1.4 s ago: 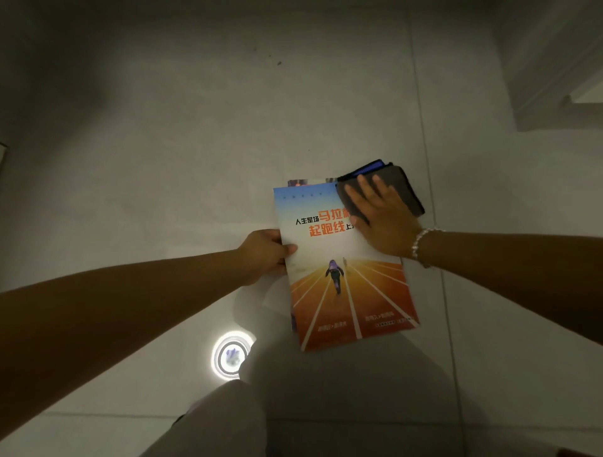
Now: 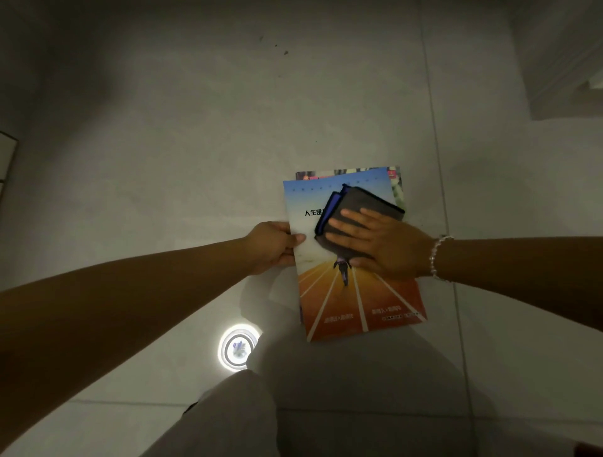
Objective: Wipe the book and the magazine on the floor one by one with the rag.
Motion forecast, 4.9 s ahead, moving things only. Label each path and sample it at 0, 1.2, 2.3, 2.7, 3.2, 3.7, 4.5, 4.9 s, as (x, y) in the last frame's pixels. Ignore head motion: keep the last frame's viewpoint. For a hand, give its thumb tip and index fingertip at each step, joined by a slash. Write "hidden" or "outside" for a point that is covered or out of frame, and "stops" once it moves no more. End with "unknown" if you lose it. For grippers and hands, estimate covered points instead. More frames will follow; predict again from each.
gray rag with blue lining: (356, 221) (354, 292) (411, 178) (400, 191) (417, 244) (437, 243) (399, 167) (479, 49)
Special Focus magazine with pink front and runner on back: (352, 253) (349, 251) (340, 237) (336, 214) (319, 193) (300, 182) (352, 144) (405, 45)
left hand: (302, 238)/(307, 235) (302, 238)/(303, 229) (303, 214)/(302, 200) (294, 198)/(293, 185) (272, 179)/(266, 167) (258, 171)/(250, 158) (352, 74)/(358, 101) outside
right hand: (349, 255)/(336, 231) (358, 332)/(331, 308) (415, 150)/(408, 165) (386, 154)/(378, 171) (387, 198)/(386, 212) (416, 208)/(421, 214) (351, 127)/(356, 142) (411, 15)/(409, 18)

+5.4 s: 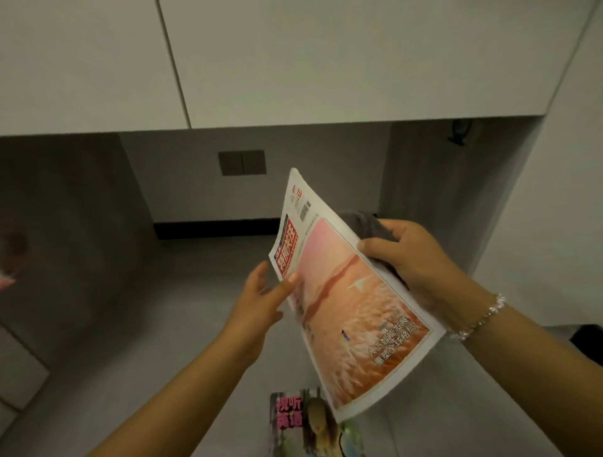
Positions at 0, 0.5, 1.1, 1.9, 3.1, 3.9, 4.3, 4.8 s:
gray rag with blue lining: (369, 231) (534, 86) outside outside (470, 96) (327, 361) (317, 421) (331, 435)
Special Focus magazine with pink front and runner on back: (347, 297) (393, 133) outside outside outside hidden hidden hidden
magazine with woman on front and MP3 ad on back: (316, 432) (316, 432) (316, 432) (316, 432) (316, 432) (316, 432) (316, 432) (306, 445)
left hand: (298, 272)/(272, 257) (327, 148)/(318, 133) outside outside (438, 18)/(453, 50) (286, 340)/(290, 352) (273, 418)/(273, 420) (281, 433)/(286, 429)
right hand: (352, 246)/(353, 252) (500, 84)/(488, 80) outside outside (479, 29)/(465, 53) (310, 326)/(317, 332) (313, 426)/(317, 421) (316, 438)/(310, 422)

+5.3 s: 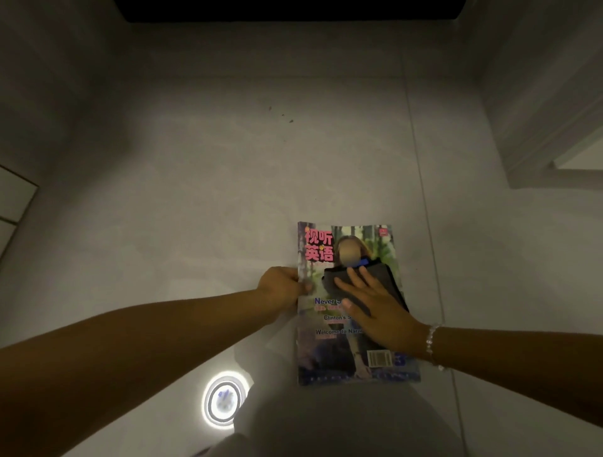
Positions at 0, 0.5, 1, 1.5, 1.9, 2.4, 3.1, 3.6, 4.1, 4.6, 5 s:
gray rag with blue lining: (366, 287) (319, 247) (349, 257) (361, 287) (360, 281) (373, 314) (397, 315) (379, 337) (392, 227) (362, 270) (389, 265)
magazine with woman on front and MP3 ad on back: (352, 302) (353, 302) (352, 301) (353, 300) (354, 298) (354, 298) (354, 299) (352, 303) (353, 301) (355, 298) (360, 273)
left hand: (312, 288)/(312, 283) (304, 287)/(305, 286) (310, 286)/(308, 285) (310, 285)/(309, 284) (308, 272)/(312, 278) (311, 271)/(308, 278) (309, 270)/(308, 271) (308, 268)/(309, 273) (310, 269)/(308, 273) (332, 232)/(340, 246) (334, 225)/(344, 227)
right hand: (338, 298)/(332, 274) (297, 257)/(292, 235) (328, 283)/(321, 252) (346, 314)/(331, 290) (338, 315)/(325, 281) (367, 343)/(346, 320) (394, 343)/(370, 319) (379, 370)/(353, 346) (374, 243)/(369, 219) (355, 227)/(344, 236) (366, 232)/(358, 233)

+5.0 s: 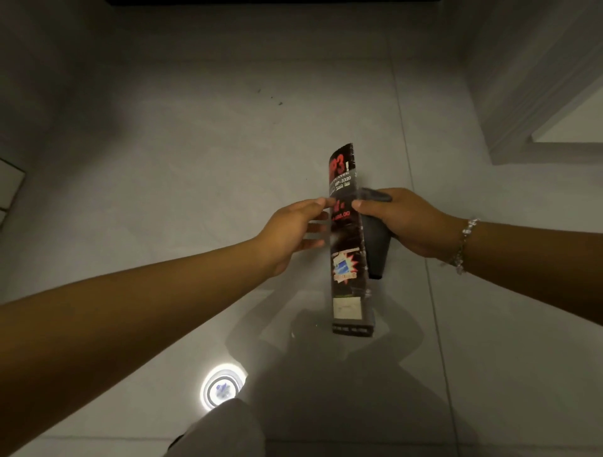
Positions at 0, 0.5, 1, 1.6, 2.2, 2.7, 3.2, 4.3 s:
gray rag with blue lining: (375, 234) (409, 233) (372, 201) (365, 214) (378, 244) (350, 266) (342, 311) (385, 228)
magazine with woman on front and MP3 ad on back: (347, 240) (335, 240) (329, 279) (331, 288) (331, 285) (332, 282) (331, 280) (319, 239)
left hand: (322, 197)/(332, 200) (290, 232)/(295, 222) (293, 258)/(296, 249) (288, 266)/(293, 262) (289, 261)/(293, 261) (290, 260)/(295, 262) (289, 260)/(293, 258) (281, 190)/(288, 189)
right hand: (352, 202)/(345, 204) (387, 204)/(381, 204) (358, 215)/(364, 187) (333, 233)/(331, 206) (350, 271)/(345, 242) (324, 300)/(312, 274) (339, 351)/(312, 332) (372, 173)/(357, 191)

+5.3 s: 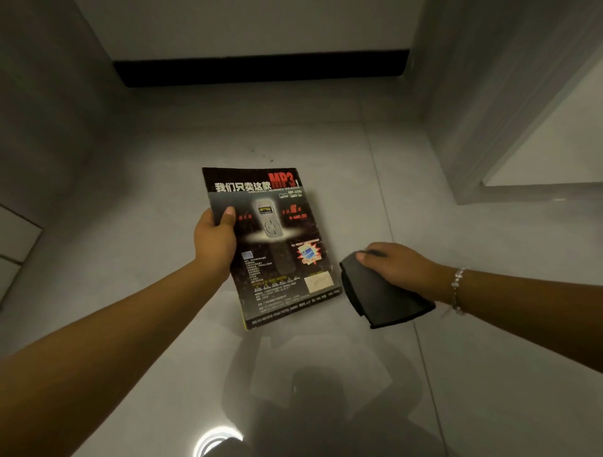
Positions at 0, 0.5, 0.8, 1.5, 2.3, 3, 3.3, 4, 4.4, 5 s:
gray rag with blue lining: (382, 294) (339, 221) (348, 209) (394, 150) hidden hidden hidden hidden hidden hidden
magazine with woman on front and MP3 ad on back: (271, 243) (314, 214) (318, 197) (287, 132) hidden hidden hidden hidden hidden hidden
left hand: (231, 206)/(235, 204) (301, 166)/(311, 168) (297, 152)/(307, 151) (219, 117)/(221, 112) unknown
right hand: (355, 247)/(355, 260) (309, 162)/(303, 152) (310, 149)/(304, 145) (350, 81)/(351, 87) unknown

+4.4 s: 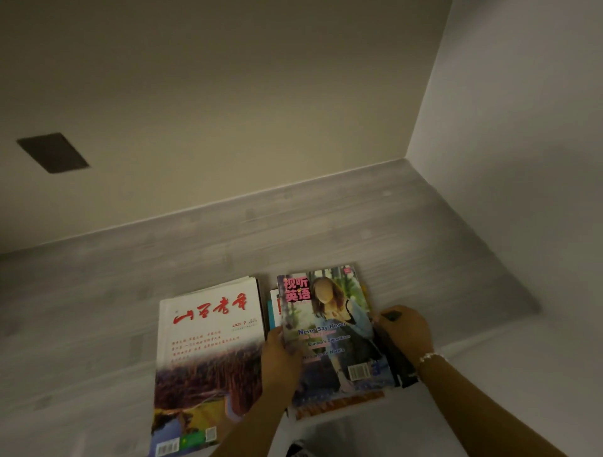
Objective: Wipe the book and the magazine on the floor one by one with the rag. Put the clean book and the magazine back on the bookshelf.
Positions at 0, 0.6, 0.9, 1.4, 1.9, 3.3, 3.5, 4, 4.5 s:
gray rag with blue lining: (398, 356) (369, 328) (381, 332) (423, 294) (432, 290) stops
stack of white magazines with red calligraphy title: (209, 363) (209, 363) (209, 363) (209, 363) (209, 363) (216, 357) (217, 357) (201, 342) (186, 306)
left hand: (295, 347)/(293, 334) (346, 304)/(350, 302) (369, 311)/(369, 307) (409, 285)/(407, 275) (362, 310)/(368, 304) (169, 361)/(167, 357) (180, 354)/(166, 348) (158, 349)/(147, 337) (136, 320)/(125, 309)
right hand: (375, 317)/(383, 333) (369, 287)/(362, 294) (395, 311)/(395, 311) (451, 287)/(452, 274) (405, 298)/(399, 288) (242, 358)/(260, 338) (243, 350)/(259, 337) (232, 332)/(238, 325) (214, 290)/(230, 266)

